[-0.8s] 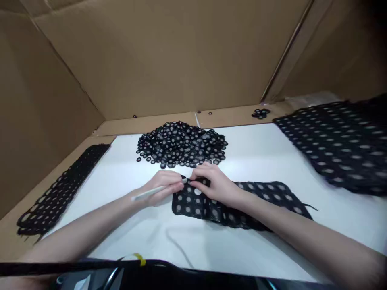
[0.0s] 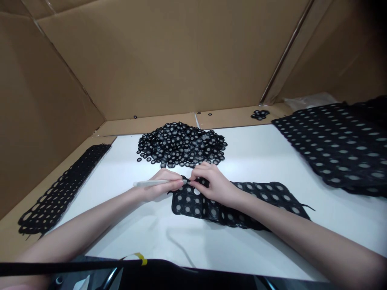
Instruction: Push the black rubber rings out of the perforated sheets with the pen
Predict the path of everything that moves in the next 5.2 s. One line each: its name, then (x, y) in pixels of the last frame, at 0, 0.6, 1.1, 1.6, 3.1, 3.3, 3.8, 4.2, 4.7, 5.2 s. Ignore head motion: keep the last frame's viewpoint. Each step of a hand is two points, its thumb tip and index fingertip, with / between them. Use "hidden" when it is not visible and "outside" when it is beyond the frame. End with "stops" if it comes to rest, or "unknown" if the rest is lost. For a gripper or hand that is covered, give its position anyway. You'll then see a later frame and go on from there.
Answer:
left hand: (184, 181)/(168, 190) (184, 185)/(168, 191) (183, 184)/(169, 194) (183, 184)/(180, 182) (183, 181)/(173, 196) (185, 182)/(173, 196) (186, 184)/(171, 197) (184, 184)/(174, 198) (183, 191)/(173, 204) (183, 190)/(173, 204)
right hand: (190, 182)/(195, 187) (191, 182)/(195, 186) (192, 182)/(196, 186) (192, 182)/(197, 185) (191, 181)/(194, 184) (191, 182)/(195, 184) (192, 182)/(195, 185) (189, 188)/(193, 184) (188, 192)/(196, 187) (187, 192)/(198, 188)

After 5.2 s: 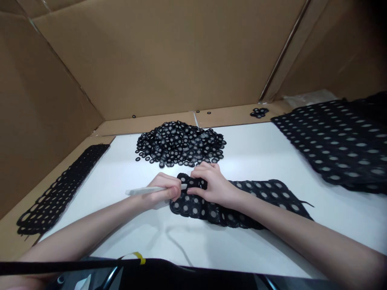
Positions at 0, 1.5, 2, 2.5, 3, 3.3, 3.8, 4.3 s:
left hand: (181, 189)/(172, 203) (183, 194)/(164, 204) (176, 184)/(165, 201) (179, 185)/(171, 203) (180, 188)/(173, 206) (175, 192)/(168, 212) (181, 193)/(175, 211) (181, 193)/(175, 210)
right hand: (186, 191)/(197, 186) (188, 191)/(203, 187) (187, 192)/(197, 189) (187, 191)/(198, 189) (184, 202)/(198, 189) stops

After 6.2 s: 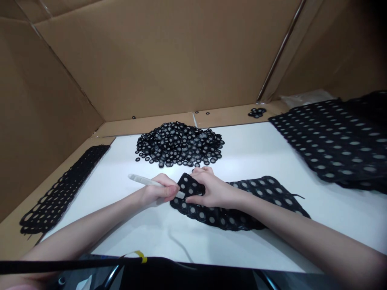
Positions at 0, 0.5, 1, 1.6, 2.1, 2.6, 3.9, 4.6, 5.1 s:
white pen: (156, 184) (155, 184) (156, 184) (155, 181) (157, 185) (157, 185) (153, 187) (153, 194) (151, 200)
left hand: (179, 188)/(163, 203) (178, 188)/(162, 203) (178, 187)/(162, 202) (172, 180)/(161, 198) (179, 188)/(165, 203) (180, 189)/(166, 204) (174, 190)/(168, 208) (177, 198)/(170, 215) (179, 212)/(160, 216)

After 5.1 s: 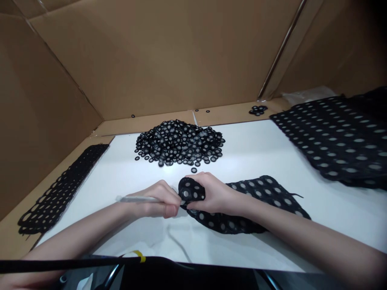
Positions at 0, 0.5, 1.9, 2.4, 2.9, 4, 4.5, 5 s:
white pen: (150, 200) (150, 200) (152, 192) (150, 198) (151, 200) (152, 194) (153, 192) (153, 190)
left hand: (179, 212)/(160, 216) (180, 212)/(158, 214) (177, 197)/(161, 213) (178, 204)/(163, 216) (182, 210)/(163, 220) (180, 202)/(161, 215) (177, 199)/(159, 213) (176, 199)/(160, 212)

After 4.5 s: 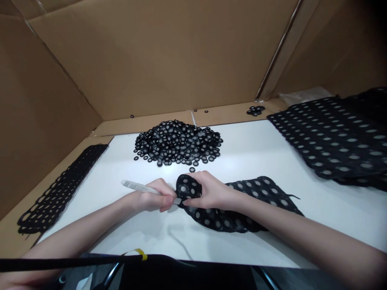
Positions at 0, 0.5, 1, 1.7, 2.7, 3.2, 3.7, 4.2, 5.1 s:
white pen: (151, 191) (152, 190) (148, 177) (137, 166) (132, 183) stops
black perforated rubber sheet: (236, 205) (236, 205) (234, 206) (226, 206) stops
left hand: (175, 198)/(158, 211) (174, 198)/(158, 211) (164, 181)/(151, 199) (155, 161)/(146, 180) (154, 179)/(145, 196) (156, 181)/(144, 197) (157, 183)/(145, 199) (153, 178)/(142, 196) (156, 178)/(146, 197)
right hand: (186, 204)/(189, 194) (186, 204)/(190, 193) (190, 209)/(190, 192) (171, 185)/(175, 184) (167, 186)/(169, 186) stops

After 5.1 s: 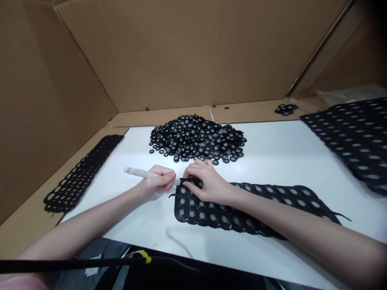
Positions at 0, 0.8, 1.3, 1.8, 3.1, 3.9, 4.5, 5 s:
left hand: (176, 173)/(164, 191) (180, 176)/(166, 193) (173, 169)/(167, 188) (178, 179)/(167, 196) (181, 180)/(164, 194) (178, 175)/(163, 190) (180, 179)/(164, 193) (178, 179)/(162, 192)
right hand: (186, 183)/(188, 184) (186, 181)/(188, 182) (188, 175)/(190, 175) (186, 187)/(194, 183) stops

